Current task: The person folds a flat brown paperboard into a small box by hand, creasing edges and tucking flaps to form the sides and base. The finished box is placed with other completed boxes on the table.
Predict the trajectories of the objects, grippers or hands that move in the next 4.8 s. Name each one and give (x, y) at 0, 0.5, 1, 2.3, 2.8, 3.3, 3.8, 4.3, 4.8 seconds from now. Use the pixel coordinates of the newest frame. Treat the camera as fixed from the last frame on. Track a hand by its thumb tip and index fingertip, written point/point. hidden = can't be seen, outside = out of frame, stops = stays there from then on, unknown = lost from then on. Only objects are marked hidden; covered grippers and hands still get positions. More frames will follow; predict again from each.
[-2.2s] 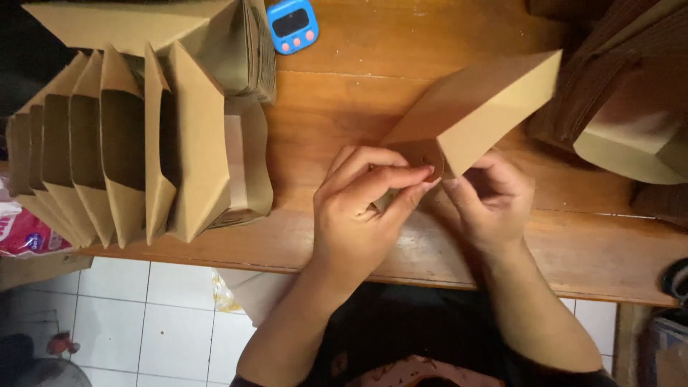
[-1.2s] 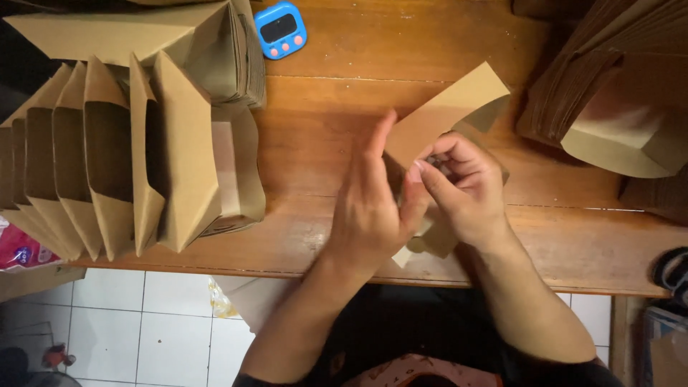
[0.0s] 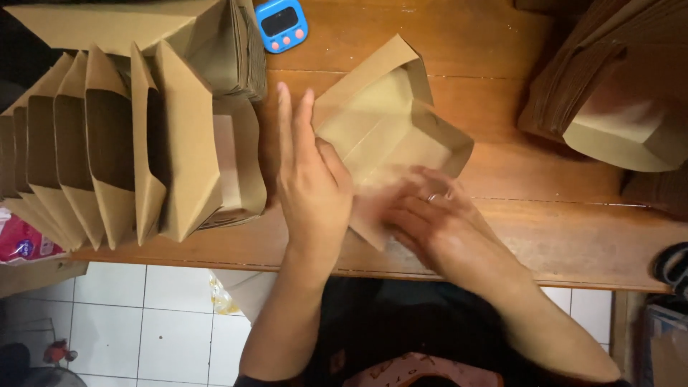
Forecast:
brown paperboard box: (392, 140) (450, 116) (405, 147) (394, 158) (399, 168) (399, 158) (396, 157) (419, 117) (415, 123)
left hand: (309, 144)/(306, 93) (364, 201)/(406, 166) (454, 171)/(424, 169) (418, 152)/(409, 163) (395, 156)/(405, 171) (413, 153)/(427, 141) (414, 163)/(429, 150) (426, 146)/(426, 79) (407, 130)/(400, 81)
right hand: (384, 227)/(380, 217) (463, 176)/(469, 167) (471, 177)/(498, 154) (433, 181)/(431, 163) (437, 189)/(431, 174) (442, 174)/(456, 163) (437, 183)/(439, 173) (404, 192)/(456, 117) (438, 198)/(449, 146)

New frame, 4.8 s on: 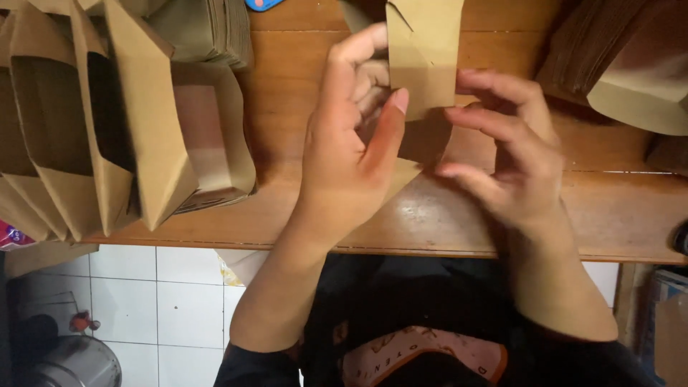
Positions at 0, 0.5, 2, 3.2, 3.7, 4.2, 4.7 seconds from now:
brown paperboard box: (414, 86) (413, 103) (406, 111) (405, 148) (406, 143) stops
left hand: (402, 93)/(393, 33) (424, 140)/(417, 127) (439, 144)/(443, 128) (321, 129)/(319, 84) (357, 134)/(368, 94) (358, 118)/(359, 72) (359, 105)/(367, 49)
right hand: (439, 171)/(453, 112) (435, 141)/(472, 124) (458, 120)/(475, 108) (488, 121)/(485, 83) (438, 131)/(429, 88) (440, 114)/(435, 72) (416, 97)/(407, 49)

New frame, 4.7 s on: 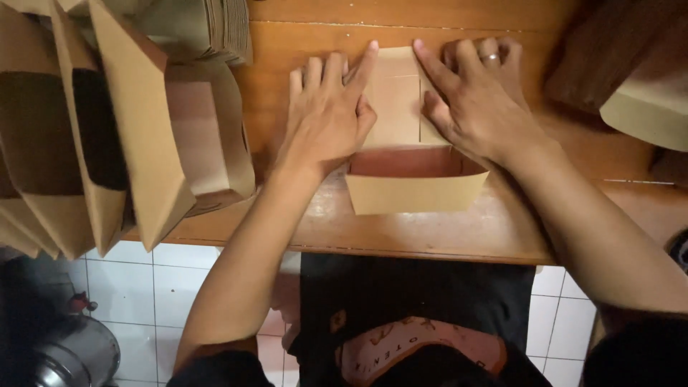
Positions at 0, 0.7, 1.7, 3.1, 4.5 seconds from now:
brown paperboard box: (409, 140) (416, 160) (440, 162) (458, 156) (128, 169)
left hand: (363, 100)/(374, 42) (382, 112)/(366, 83) (424, 155)/(423, 106) (357, 192)/(360, 168) (145, 230)/(82, 217)
right hand: (424, 96)/(417, 43) (452, 126)/(457, 94) (559, 143)/(528, 120) (438, 99)/(436, 80) unknown

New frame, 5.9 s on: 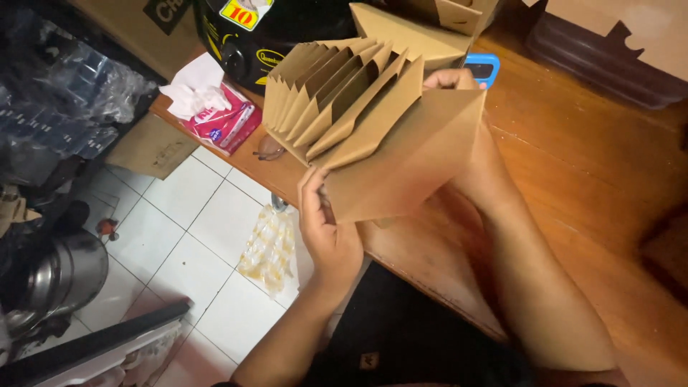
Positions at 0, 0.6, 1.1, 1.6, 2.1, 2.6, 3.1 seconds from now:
left hand: (342, 194)/(328, 166) (357, 198)/(316, 169) (343, 196)/(314, 174) (375, 192)/(307, 165) (415, 233)/(374, 225) (506, 214)/(497, 179) (512, 234)/(514, 219)
right hand: (430, 130)/(424, 130) (436, 145)/(435, 147) (416, 119)/(418, 124) (432, 123)/(434, 129) (482, 164)/(476, 136) (531, 239)/(572, 197) (518, 281)/(543, 251)

